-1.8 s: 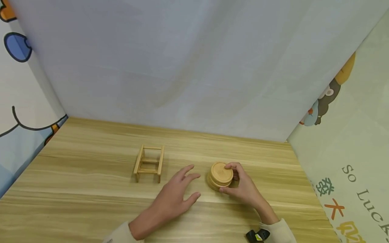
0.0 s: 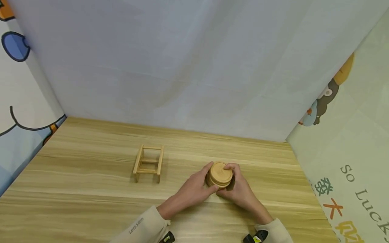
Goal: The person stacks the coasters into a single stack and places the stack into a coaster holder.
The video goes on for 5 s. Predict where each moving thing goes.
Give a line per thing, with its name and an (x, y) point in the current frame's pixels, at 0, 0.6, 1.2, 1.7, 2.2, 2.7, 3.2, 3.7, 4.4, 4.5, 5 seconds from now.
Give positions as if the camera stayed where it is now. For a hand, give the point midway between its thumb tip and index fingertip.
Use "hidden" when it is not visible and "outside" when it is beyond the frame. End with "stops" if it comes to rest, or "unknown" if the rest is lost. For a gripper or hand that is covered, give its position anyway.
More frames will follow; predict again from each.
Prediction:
left hand: (212, 170) (211, 171) (211, 170) (212, 169) (212, 164) (211, 164) (211, 166) (209, 165) (207, 162) stops
right hand: (217, 177) (216, 177) (216, 177) (216, 177) (216, 177) (216, 178) (216, 178) (216, 177) (214, 172) (214, 170) (217, 168)

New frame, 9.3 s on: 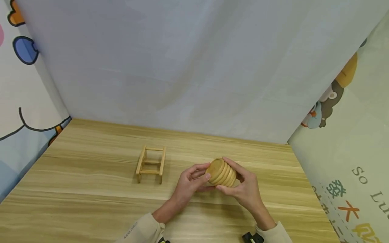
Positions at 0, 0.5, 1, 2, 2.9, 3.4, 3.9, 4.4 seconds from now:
stack of round wooden coasters: (221, 173) (221, 172) (220, 171) (219, 170) (213, 168) (207, 166) (201, 162) (196, 160)
left hand: (207, 167) (207, 167) (206, 165) (204, 163) (199, 164) (194, 162) (187, 159) (183, 157)
right hand: (216, 169) (216, 167) (216, 167) (215, 167) (207, 165) (202, 162) (195, 158) (190, 156)

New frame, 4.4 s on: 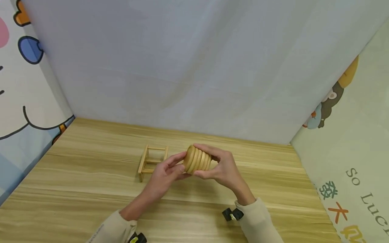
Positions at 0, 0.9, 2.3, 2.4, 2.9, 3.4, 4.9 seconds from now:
stack of round wooden coasters: (198, 160) (187, 157) (170, 155) (169, 155) (163, 151) (156, 151) (152, 156)
left hand: (185, 157) (175, 154) (159, 153) (158, 153) (153, 150) (147, 149) (145, 152)
right hand: (192, 156) (180, 153) (164, 152) (163, 151) (159, 148) (152, 147) (148, 151)

